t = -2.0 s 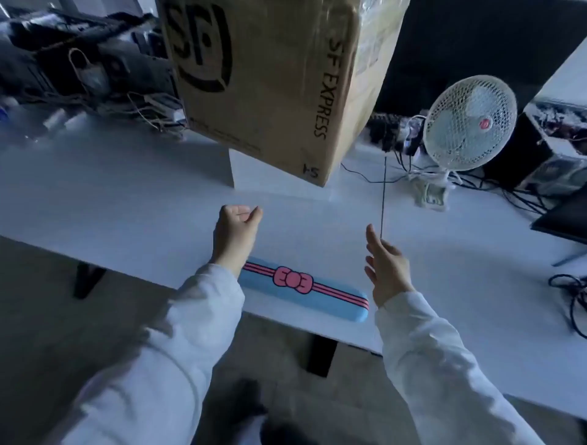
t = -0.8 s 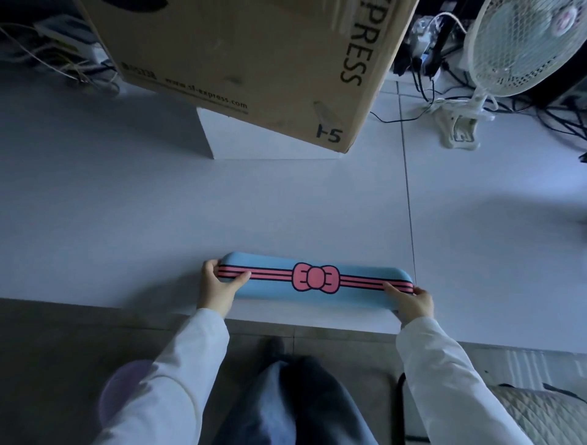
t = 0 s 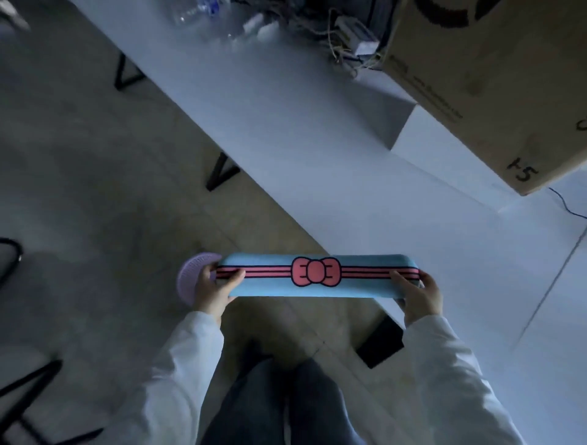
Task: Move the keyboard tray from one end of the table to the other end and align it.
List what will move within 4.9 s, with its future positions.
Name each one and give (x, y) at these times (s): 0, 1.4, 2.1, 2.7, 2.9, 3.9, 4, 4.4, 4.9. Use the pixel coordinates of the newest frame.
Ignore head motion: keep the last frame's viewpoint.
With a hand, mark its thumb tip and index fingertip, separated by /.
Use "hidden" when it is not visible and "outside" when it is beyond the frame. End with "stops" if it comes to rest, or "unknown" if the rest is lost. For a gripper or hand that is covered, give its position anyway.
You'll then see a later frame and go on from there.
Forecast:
blue keyboard wrist rest with pink bow: (316, 275) outside outside outside outside outside outside outside outside
left hand: (244, 270)/(231, 260) outside outside outside outside outside outside outside outside
right hand: (389, 271)/(401, 266) (85, 160)/(107, 154) outside/(10, 113) (31, 46)/(34, 42) (36, 28)/(38, 23) outside outside outside outside

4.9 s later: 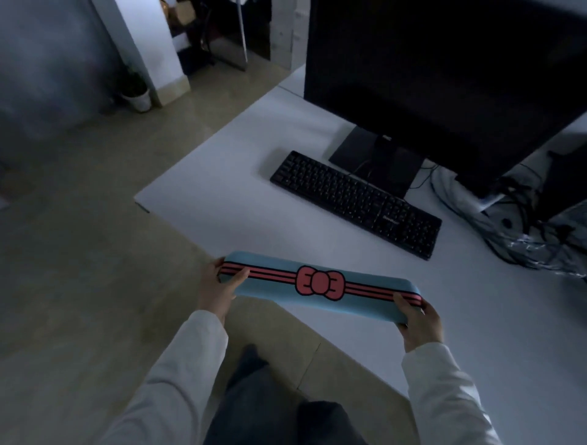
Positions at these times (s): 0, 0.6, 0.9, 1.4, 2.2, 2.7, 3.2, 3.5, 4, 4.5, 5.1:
blue keyboard wrist rest with pink bow: (320, 286) (324, 279) (326, 276) (326, 279) (328, 280) (330, 255) stops
left hand: (248, 268)/(234, 257) (282, 225)/(277, 213) (293, 221)/(287, 210) (298, 206)/(288, 199) (292, 226)/(285, 214) (282, 213)/(271, 205) (282, 213)/(270, 208) (281, 213)/(269, 208) (324, 229)/(327, 224) (311, 225)/(314, 214) (245, 201)/(245, 190)
right hand: (393, 295)/(402, 290) (381, 329)/(386, 333) (376, 324)/(381, 333) (386, 332)/(397, 358) (377, 327)/(390, 339) (391, 280)/(405, 288) (392, 271)/(406, 277) (392, 271)/(405, 276) (348, 237)/(348, 236) (348, 247)/(359, 239) (398, 283)/(418, 279)

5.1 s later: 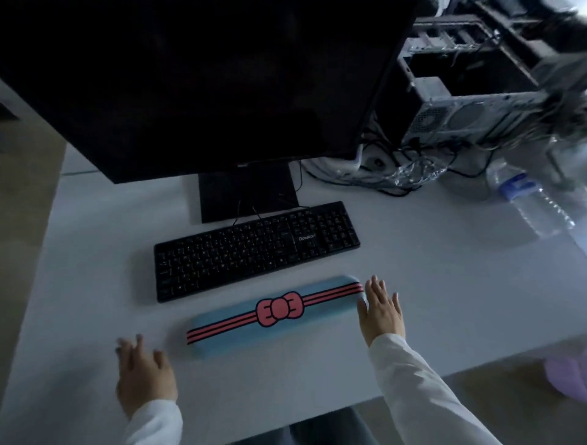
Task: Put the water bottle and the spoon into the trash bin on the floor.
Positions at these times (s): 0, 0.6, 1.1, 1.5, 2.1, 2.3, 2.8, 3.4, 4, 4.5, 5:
clear water bottle with blue label: (530, 201) (530, 201) (530, 201) (530, 201) (530, 201) (526, 196) (522, 190) (539, 192) outside outside outside
spoon in clear plastic wrapper: (564, 167) (564, 167) (564, 167) (564, 167) (564, 167) (564, 167) (564, 167) (576, 176) outside outside outside
left hand: (154, 355)/(140, 339) (418, 307)/(406, 292) (558, 295)/(535, 278) (570, 226)/(537, 214) (553, 190)/(512, 195) (574, 184)/(523, 202) (564, 185)/(525, 191) (584, 185)/(539, 193) outside outside outside
right hand: (362, 294)/(370, 273) (512, 324)/(511, 312) outside outside outside outside (572, 186)/outside outside outside outside outside

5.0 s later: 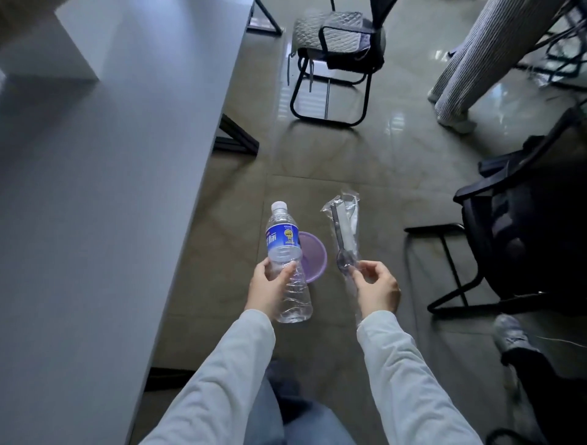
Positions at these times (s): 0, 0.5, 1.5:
clear water bottle with blue label: (287, 262) (287, 245) hidden
spoon in clear plastic wrapper: (345, 246) (340, 238) (303, 266)
left hand: (294, 262)/(276, 255) (293, 238)/(283, 239) (292, 250)/(287, 257)
right hand: (348, 265)/(354, 265) (338, 250)/(344, 249) (313, 250)/(316, 263)

